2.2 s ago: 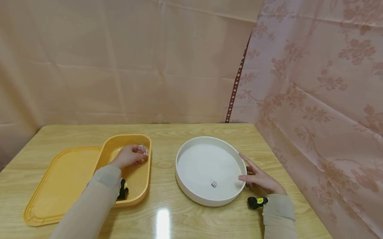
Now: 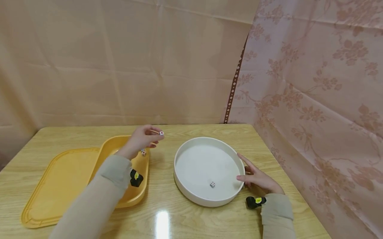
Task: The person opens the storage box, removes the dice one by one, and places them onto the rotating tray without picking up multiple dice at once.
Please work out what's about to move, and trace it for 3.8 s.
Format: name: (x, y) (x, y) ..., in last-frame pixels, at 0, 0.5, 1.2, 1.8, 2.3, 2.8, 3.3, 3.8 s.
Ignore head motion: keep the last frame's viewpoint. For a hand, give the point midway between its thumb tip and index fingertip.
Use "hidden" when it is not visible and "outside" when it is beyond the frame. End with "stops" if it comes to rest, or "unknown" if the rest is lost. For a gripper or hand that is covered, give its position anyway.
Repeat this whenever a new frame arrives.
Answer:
small white die: (162, 133) (169, 137) (184, 145) (199, 156) (205, 162) (205, 165) stops
left hand: (163, 135) (171, 139) (186, 147) (201, 158) (206, 164) (206, 167) stops

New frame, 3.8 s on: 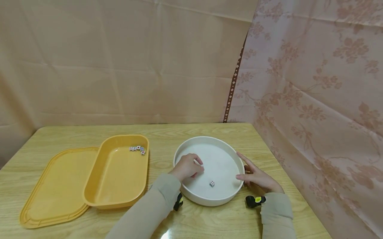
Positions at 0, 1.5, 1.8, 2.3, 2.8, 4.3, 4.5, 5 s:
left hand: (203, 168) (200, 147) (188, 141) (164, 135) (150, 136) (146, 152) stops

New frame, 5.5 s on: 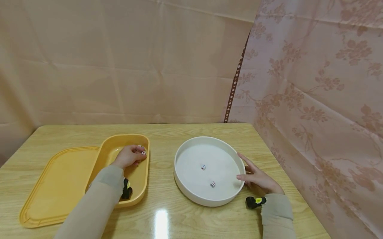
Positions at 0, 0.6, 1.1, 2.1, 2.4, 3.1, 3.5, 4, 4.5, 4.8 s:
small white die: (144, 153) (143, 153) (143, 150) (142, 130) (150, 128) (166, 127) (173, 128) (184, 135) (194, 144) (198, 150)
left hand: (147, 154) (147, 155) (146, 153) (146, 131) (152, 129) (169, 128) (176, 129) (187, 136) (197, 145) (201, 151)

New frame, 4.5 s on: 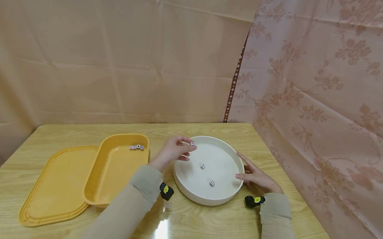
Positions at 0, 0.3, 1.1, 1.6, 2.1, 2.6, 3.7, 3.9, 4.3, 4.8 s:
small white die: (193, 143) (197, 150) (202, 160) (204, 165) (203, 170) (205, 174) (206, 178) stops
left hand: (196, 145) (200, 151) (205, 162) (207, 168) (205, 173) (206, 177) (208, 176) (209, 173) (210, 165) (207, 151)

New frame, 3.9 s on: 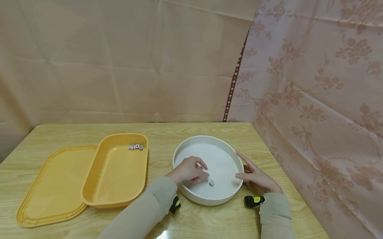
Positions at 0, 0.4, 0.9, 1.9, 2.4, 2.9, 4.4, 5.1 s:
left hand: (208, 173) (209, 165) (207, 151) (179, 127) (159, 126) (144, 129) (134, 146) (133, 148)

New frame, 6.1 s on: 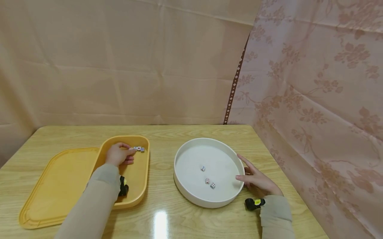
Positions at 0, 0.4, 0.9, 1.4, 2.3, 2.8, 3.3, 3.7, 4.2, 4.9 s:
small white die: (130, 149) (130, 148) (133, 143) (138, 136) (152, 128) (162, 126) (175, 130) (182, 135) (187, 140) (191, 149)
left hand: (135, 150) (134, 148) (136, 143) (142, 136) (155, 128) (165, 128) (177, 131) (185, 136) (190, 141) (193, 150)

